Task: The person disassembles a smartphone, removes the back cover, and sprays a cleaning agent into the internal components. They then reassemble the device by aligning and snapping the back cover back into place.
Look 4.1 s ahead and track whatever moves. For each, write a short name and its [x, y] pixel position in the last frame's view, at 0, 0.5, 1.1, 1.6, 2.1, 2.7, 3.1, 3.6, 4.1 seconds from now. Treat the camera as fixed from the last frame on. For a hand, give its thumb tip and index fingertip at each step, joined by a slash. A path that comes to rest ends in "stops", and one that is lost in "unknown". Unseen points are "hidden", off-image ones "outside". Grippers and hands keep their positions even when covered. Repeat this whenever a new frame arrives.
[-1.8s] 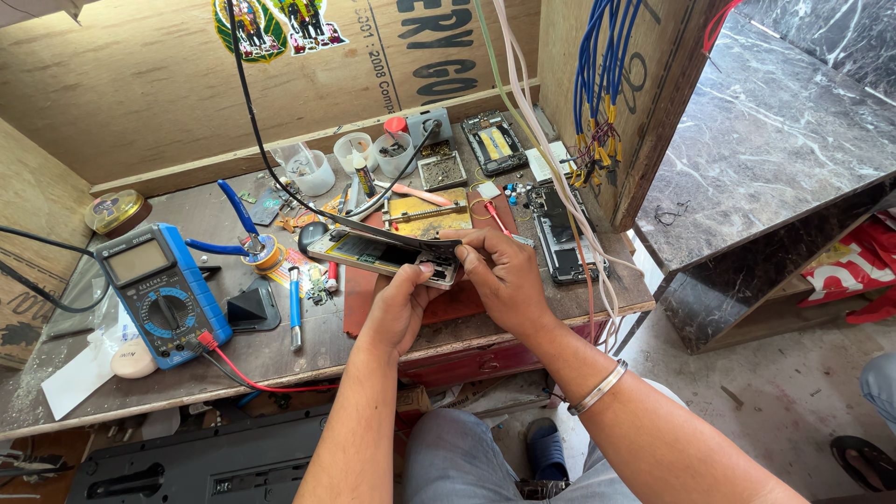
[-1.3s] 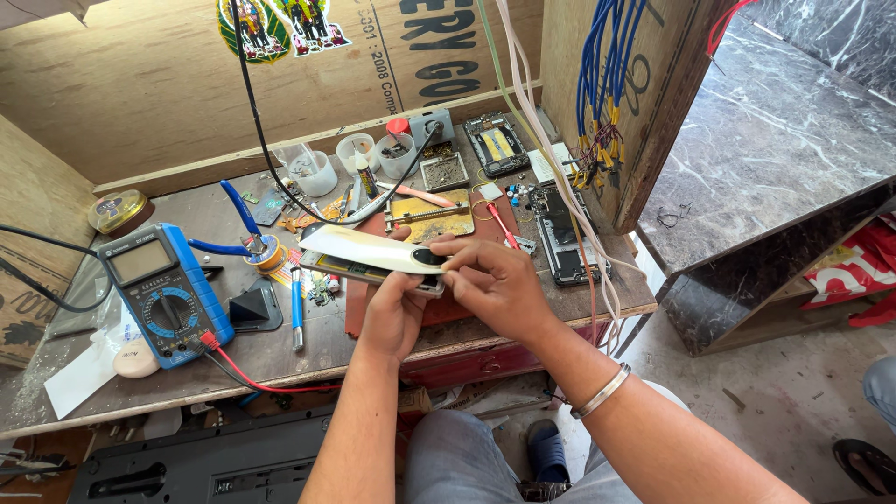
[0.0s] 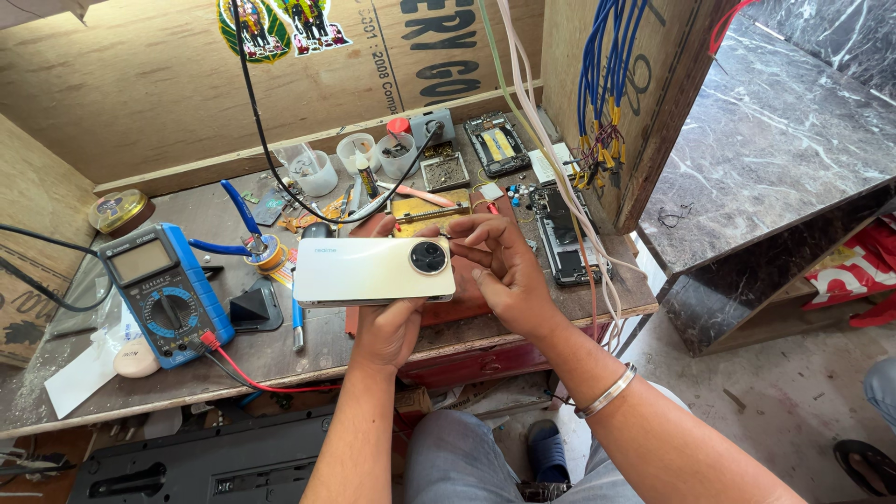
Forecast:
opened smartphone body: [375, 300] [367, 284] [368, 299] [372, 304] hidden hidden hidden [389, 293] [403, 282]
cream phone back cover: [374, 269] [366, 256] [365, 268] [367, 270] [369, 273] [372, 275] [376, 274] [388, 262] [404, 250]
left hand: [427, 290]/[394, 219] [415, 262]/[393, 232] [417, 269]/[385, 225] [423, 272]/[384, 226] [427, 279]/[388, 224] [429, 284]/[388, 224] [437, 281]/[391, 227] [446, 279]/[409, 223] [425, 271]/[405, 203]
right hand: [480, 273]/[472, 243] [475, 269]/[470, 241] [493, 237]/[495, 220] [477, 264]/[471, 241] [463, 282]/[459, 261] [463, 287]/[457, 264] [463, 283]/[458, 262] [472, 275]/[470, 261] [487, 250]/[482, 239]

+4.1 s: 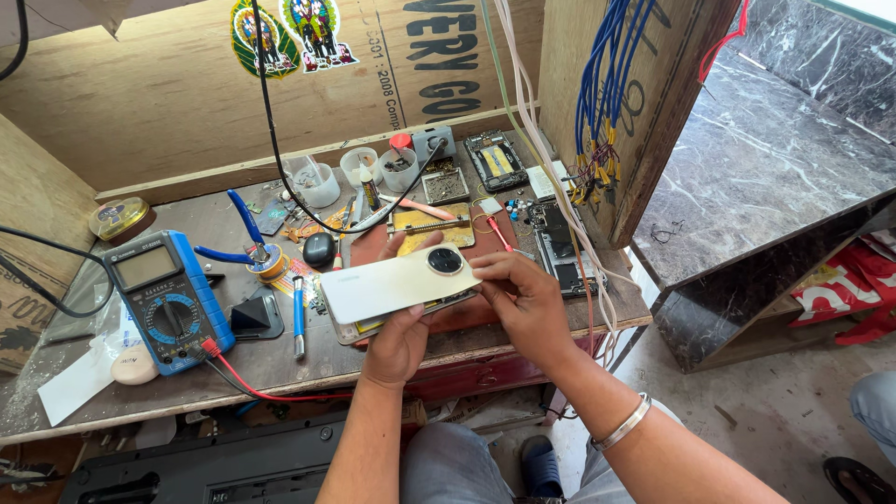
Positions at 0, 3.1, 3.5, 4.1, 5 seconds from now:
opened smartphone body: [398, 316] hidden [400, 306] [398, 301] [390, 298]
yellow spray can: hidden hidden hidden [668, 373] [551, 432]
left hand: [420, 307]/[402, 236] [416, 288]/[394, 227] [420, 292]/[405, 239] [412, 287]/[409, 251] [399, 283]/[409, 258]

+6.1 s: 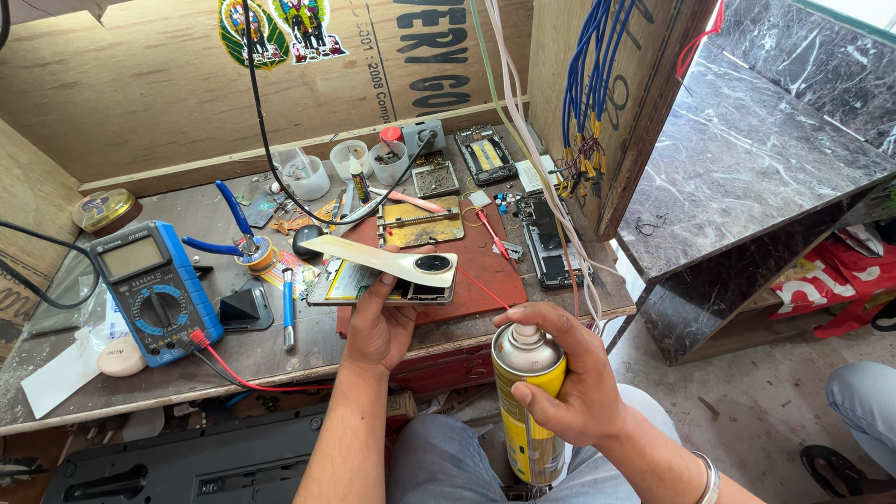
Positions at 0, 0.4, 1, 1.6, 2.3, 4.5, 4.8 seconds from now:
opened smartphone body: [379, 287] [384, 287] [405, 284] [406, 278] [405, 279] [404, 279] [392, 279]
cream phone back cover: [382, 259] [387, 259] [428, 258] [429, 257] [429, 258] [428, 259] [396, 254]
yellow spray can: [531, 405] [537, 397] [534, 414] [501, 363] [500, 364] hidden hidden
left hand: [391, 273]/[397, 248] [399, 274]/[397, 248] [454, 277]/[420, 257] [461, 271]/[425, 256] [462, 277]/[427, 258] [452, 271]/[414, 255] [427, 270]/[395, 253]
right hand: [517, 386]/[518, 313] [526, 383]/[532, 307] [524, 418]/[525, 335] [475, 351]/[470, 288] [475, 353]/[469, 288] [621, 25]/outside [462, 272]/[458, 243]

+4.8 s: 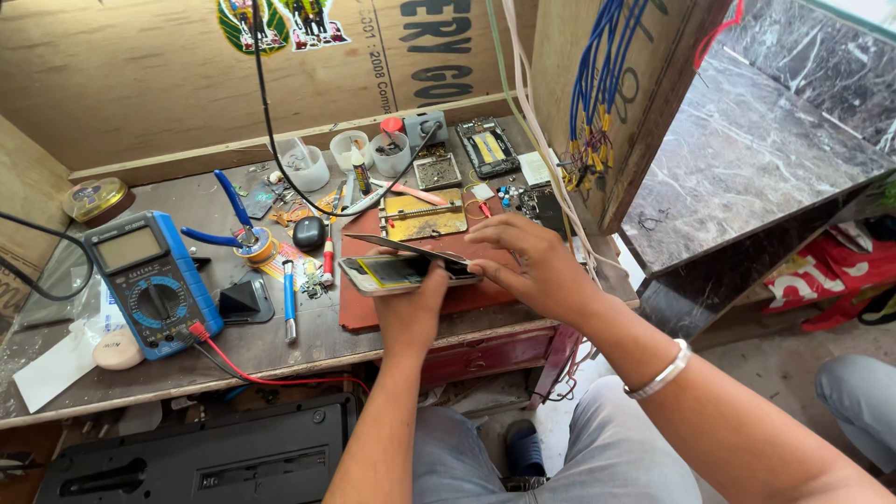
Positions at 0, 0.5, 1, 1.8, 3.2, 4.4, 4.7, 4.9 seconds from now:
opened smartphone body: [403, 274] [397, 268] [400, 270] [398, 270] [400, 270] [397, 276] [388, 293] [395, 304]
cream phone back cover: [409, 249] [401, 249] [402, 248] [402, 246] [404, 243] [398, 253] [397, 260] [415, 268]
left hand: [439, 266]/[406, 248] [414, 258]/[416, 243] [414, 262]/[421, 245] [414, 262]/[421, 247] [416, 263]/[424, 244] [415, 264]/[417, 247] [433, 267]/[416, 243] [458, 273]/[416, 241]
right hand: [478, 269]/[475, 239] [469, 266]/[460, 255] [468, 261]/[472, 255] [470, 260]/[468, 253] [473, 257]/[474, 253] [467, 265]/[460, 255] [464, 275]/[464, 243] [460, 281]/[456, 246]

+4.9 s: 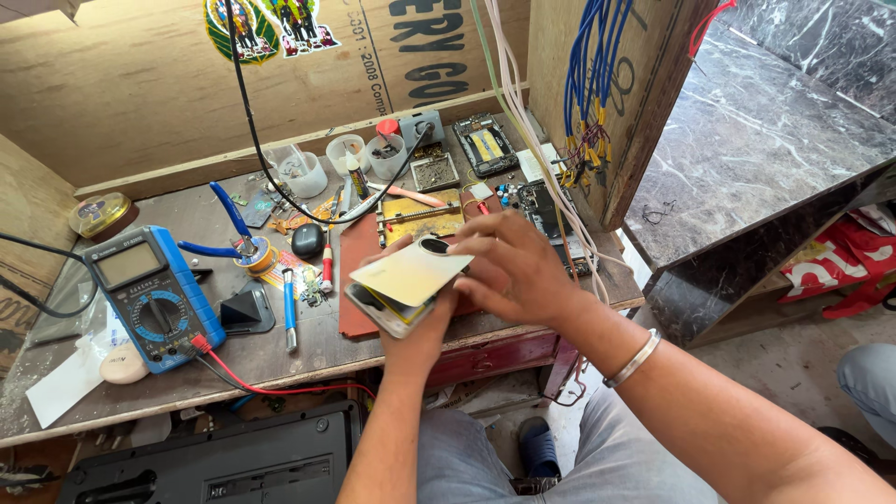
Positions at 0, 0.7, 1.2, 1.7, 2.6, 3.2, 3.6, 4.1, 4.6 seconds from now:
opened smartphone body: [395, 309] [421, 304] [421, 297] stops
cream phone back cover: [413, 272] [441, 269] [445, 264] [452, 256] [459, 248] stops
left hand: [457, 275]/[414, 244] [465, 282]/[406, 266] stops
right hand: [459, 283]/[453, 248] [458, 294]/[465, 285] [458, 282]/[475, 281] [465, 271]/[485, 281] [471, 259]/[487, 266] [475, 255]/[488, 261] stops

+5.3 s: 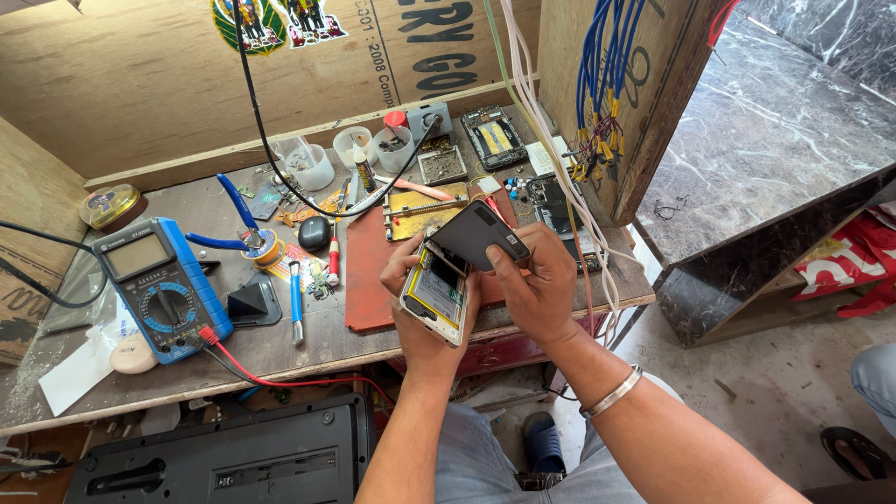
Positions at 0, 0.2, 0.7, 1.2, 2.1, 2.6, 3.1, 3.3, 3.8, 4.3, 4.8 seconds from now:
cream phone back cover: [479, 237] [478, 234] [482, 232] [481, 230] [484, 227] [485, 225] [489, 221] [490, 219] [495, 214] stops
right hand: [493, 247]/[503, 255] [494, 245]/[505, 253] [497, 243]/[509, 252] [498, 241]/[507, 249] [502, 237]/[510, 241] [502, 235]/[511, 240] [507, 231]/[515, 234] [508, 230]/[515, 232] [513, 225]/[521, 228] [515, 222]/[522, 225] [521, 215]/[524, 221]

